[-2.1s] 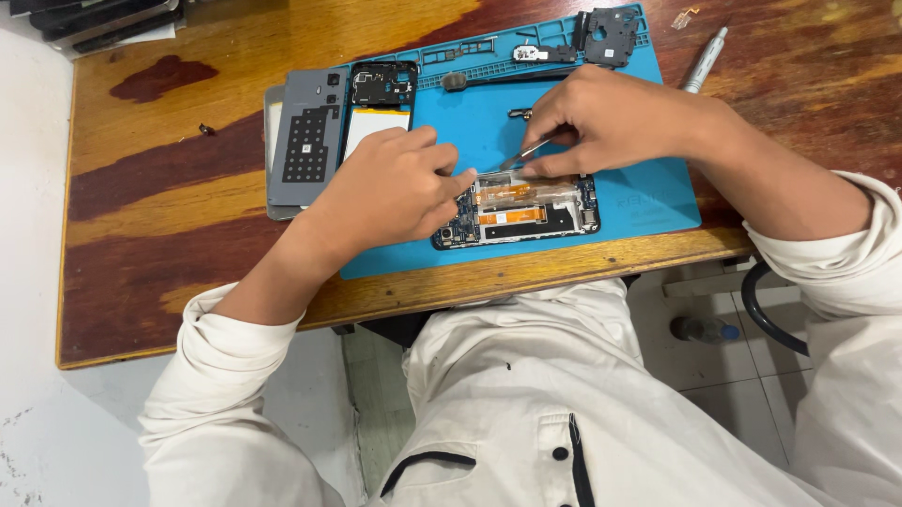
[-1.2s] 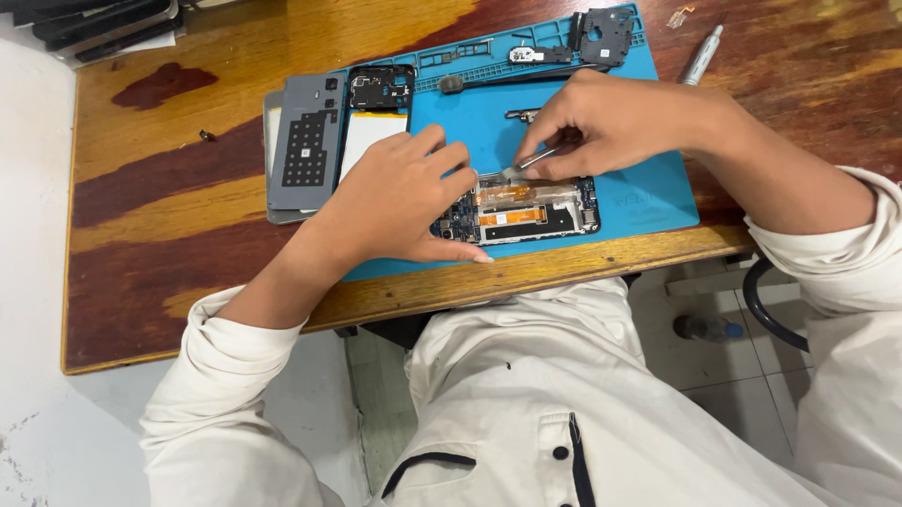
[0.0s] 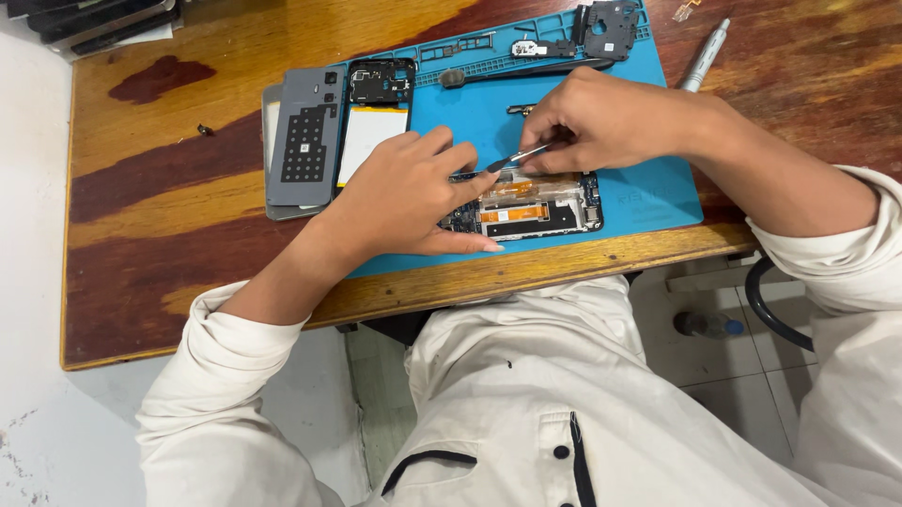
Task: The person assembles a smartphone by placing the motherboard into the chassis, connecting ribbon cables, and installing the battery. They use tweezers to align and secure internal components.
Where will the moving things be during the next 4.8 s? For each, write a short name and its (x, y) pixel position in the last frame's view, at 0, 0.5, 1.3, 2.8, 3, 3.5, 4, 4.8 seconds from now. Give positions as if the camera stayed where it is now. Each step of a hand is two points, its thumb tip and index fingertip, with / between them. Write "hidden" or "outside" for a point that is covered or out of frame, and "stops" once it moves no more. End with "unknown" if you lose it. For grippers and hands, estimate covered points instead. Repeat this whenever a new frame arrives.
open smartphone chassis: (517, 206) (517, 202) (500, 214) stops
metal pry tool: (536, 149) (549, 138) (571, 136) (580, 136) (591, 128) (586, 134) stops
left hand: (493, 253)/(487, 179) (495, 250)/(500, 169) (476, 258)/(504, 174) (477, 264)/(524, 167) (486, 273)/(524, 168) (489, 270)/(523, 169) (477, 279)/(503, 164) (470, 273)/(443, 194)
right hand: (533, 170)/(532, 156) (541, 146)/(539, 136) (555, 157)/(542, 147) (560, 158)/(560, 144) (564, 154)/(566, 138) (559, 161)/(562, 146) stops

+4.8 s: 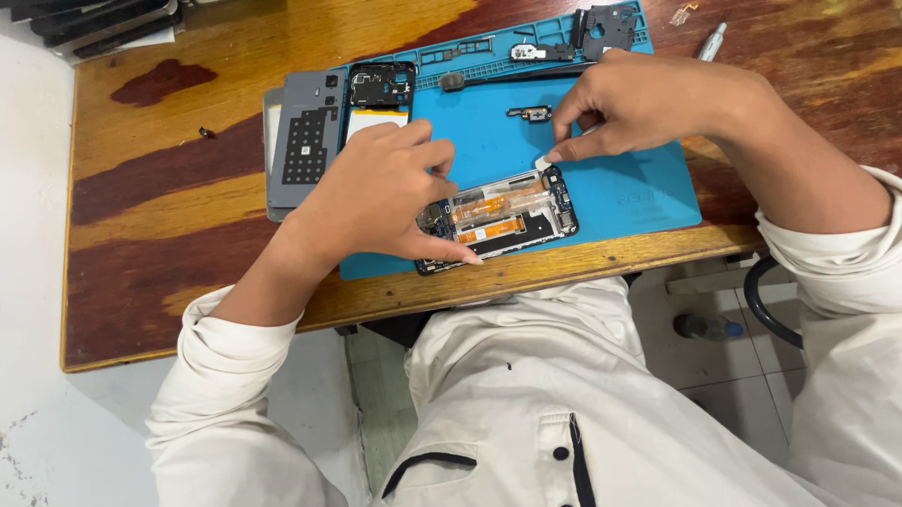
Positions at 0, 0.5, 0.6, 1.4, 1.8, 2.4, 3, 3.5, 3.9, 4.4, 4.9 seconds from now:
metal pry tool: (582, 135) (583, 134) (583, 134) (557, 152) (547, 174) (549, 169) (547, 175) (559, 155) (569, 156) (576, 144) (572, 152)
left hand: (470, 274)/(442, 195) (465, 273)/(434, 197) (466, 274)/(434, 198) (488, 275)/(424, 220) (488, 269)/(433, 213) (490, 270)/(452, 211) (490, 271)/(466, 200) (495, 266)/(477, 185) (495, 265)/(499, 181) (497, 267)/(504, 181) (494, 271)/(503, 164)
right hand: (554, 165)/(559, 150) (554, 166)/(560, 151) (553, 166)/(562, 150) (557, 180)/(513, 154) (552, 208)/(492, 186) (552, 208)/(494, 181) (548, 212)/(501, 183) (560, 197)/(517, 173) (567, 182)/(551, 166) (573, 168)/(573, 151) (575, 178)/(565, 162)

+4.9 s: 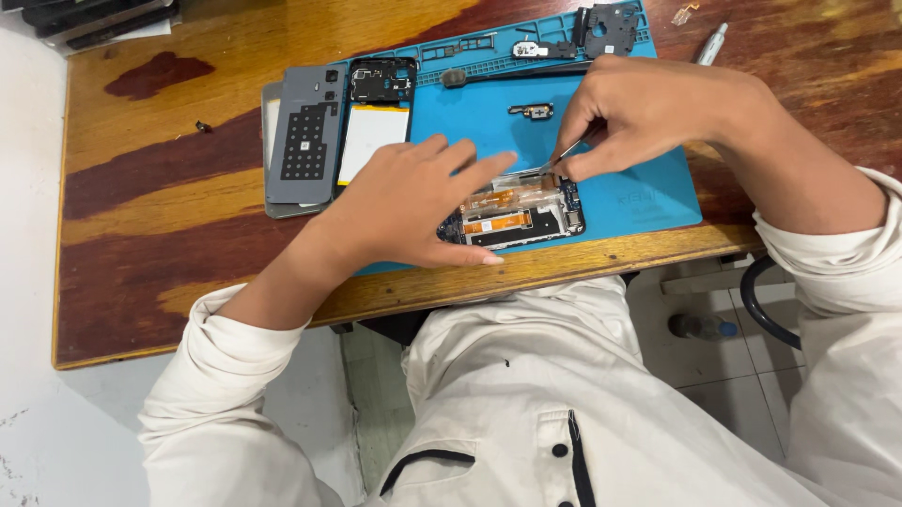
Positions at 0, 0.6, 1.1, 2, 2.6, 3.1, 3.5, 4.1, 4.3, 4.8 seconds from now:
open smartphone chassis: (503, 211) (500, 207) (500, 209) (498, 202) (499, 200) (505, 205) (491, 179) stops
metal pry tool: (572, 146) (545, 107) (519, 125) (517, 135) stops
small speaker module: (533, 111) (533, 111) (533, 111) (533, 111) (533, 111) (550, 91) (556, 150) (535, 212) stops
left hand: (493, 267)/(502, 160) (477, 263)/(474, 175) (481, 272)/(490, 170) (467, 249)/(457, 102) (454, 219)/(435, 65) (491, 257)/(518, 155) (472, 221)/(483, 142) (498, 235)/(511, 202) (497, 232)/(509, 194) (495, 224)/(511, 144)
right hand: (574, 175)/(564, 158) (555, 136)/(535, 109) (551, 142)/(518, 129) (555, 175)/(562, 156) (550, 136)/(571, 129) (544, 106)/(545, 87) (562, 151)/(556, 138) (552, 204)/(527, 199) (550, 221)/(522, 214) (542, 233)/(525, 228)

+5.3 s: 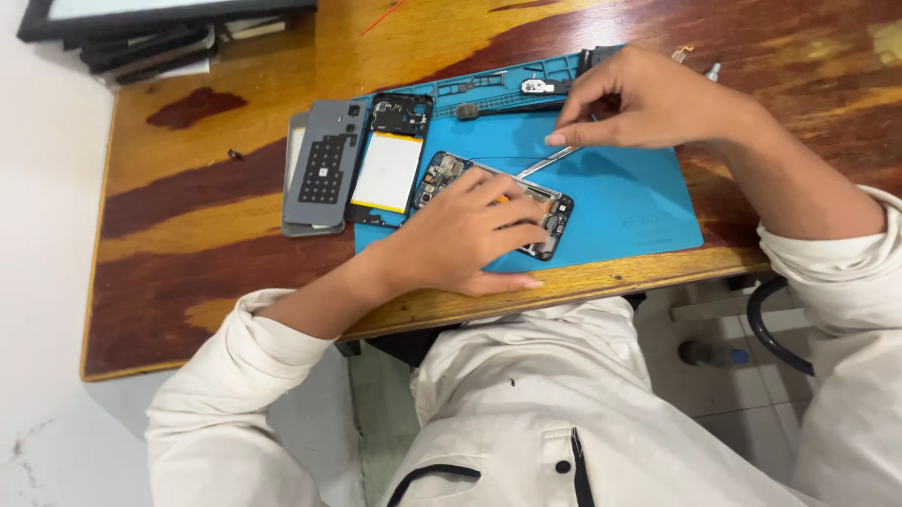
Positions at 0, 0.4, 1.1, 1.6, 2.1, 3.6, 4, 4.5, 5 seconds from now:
open smartphone chassis: (493, 206) (492, 207) (491, 208) (495, 207) (504, 218) (501, 233) (503, 229) (498, 219) (498, 219)
small speaker module: hidden hidden hidden (545, 238) (565, 233) hidden (568, 239) (566, 223) (566, 223)
left hand: (530, 289)/(537, 241) (533, 286)/(521, 244) (526, 304)/(543, 253) (476, 254)/(495, 157) (490, 273)/(464, 189) (534, 284)/(553, 221) (514, 285)/(506, 248) (512, 259)/(502, 219) (465, 190)/(450, 178)
right hand: (559, 147)/(559, 138) (552, 156)/(553, 146) (553, 167)/(554, 153) (548, 188)/(548, 169) (575, 250)/(529, 172) (572, 257)/(539, 180) (570, 229)/(547, 181) (548, 121)/(546, 101) (529, 128)/(518, 107)

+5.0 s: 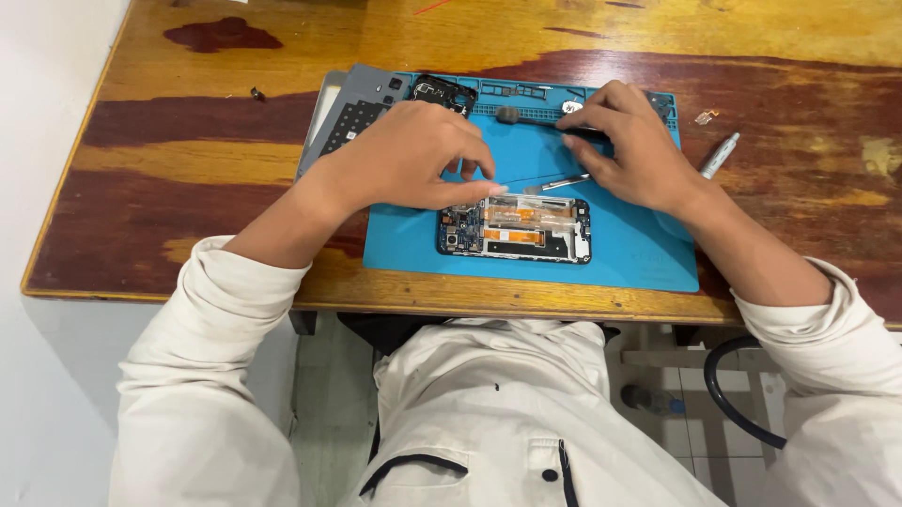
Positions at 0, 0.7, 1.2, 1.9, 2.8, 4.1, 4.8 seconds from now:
left hand: (495, 190)/(479, 176) (466, 228)/(467, 192) (466, 264)/(476, 194) (478, 258)/(478, 191) (501, 272)/(491, 198) (509, 291)/(513, 194) (514, 295)/(553, 204)
right hand: (560, 149)/(554, 126) (532, 200)/(524, 189) (538, 206)/(529, 192) (555, 210)/(538, 199) (564, 218)/(538, 205) (602, 213)/(569, 209) (605, 216)/(574, 208)

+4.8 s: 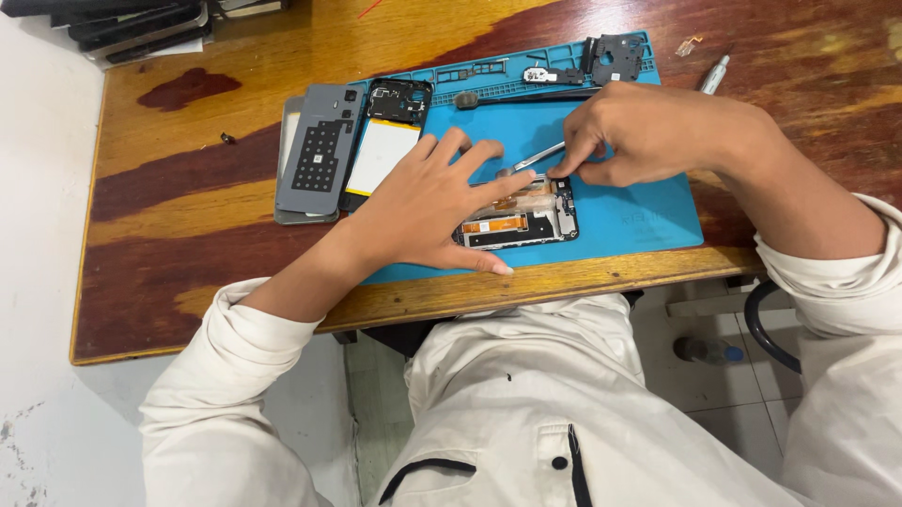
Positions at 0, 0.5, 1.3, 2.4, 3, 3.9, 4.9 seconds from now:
black phone midframe: (393, 124) (393, 124) (393, 124) (392, 141) (388, 125) (324, 112) (308, 127)
white battery with yellow edges: (381, 156) (381, 156) (381, 156) (381, 156) (381, 156) (354, 163) (543, 131)
left hand: (507, 279)/(528, 177) (507, 283)/(533, 176) (508, 286)/(529, 174) (426, 165)/(353, 122) (410, 144)/(352, 110) (360, 125)/(303, 119) (491, 272)/(482, 207)
right hand: (590, 175)/(557, 173) (586, 156)/(553, 156) (592, 121)/(580, 104) (581, 138)/(570, 119) (574, 143)/(565, 125) (370, 180)/(435, 127) (559, 85)/(578, 94)

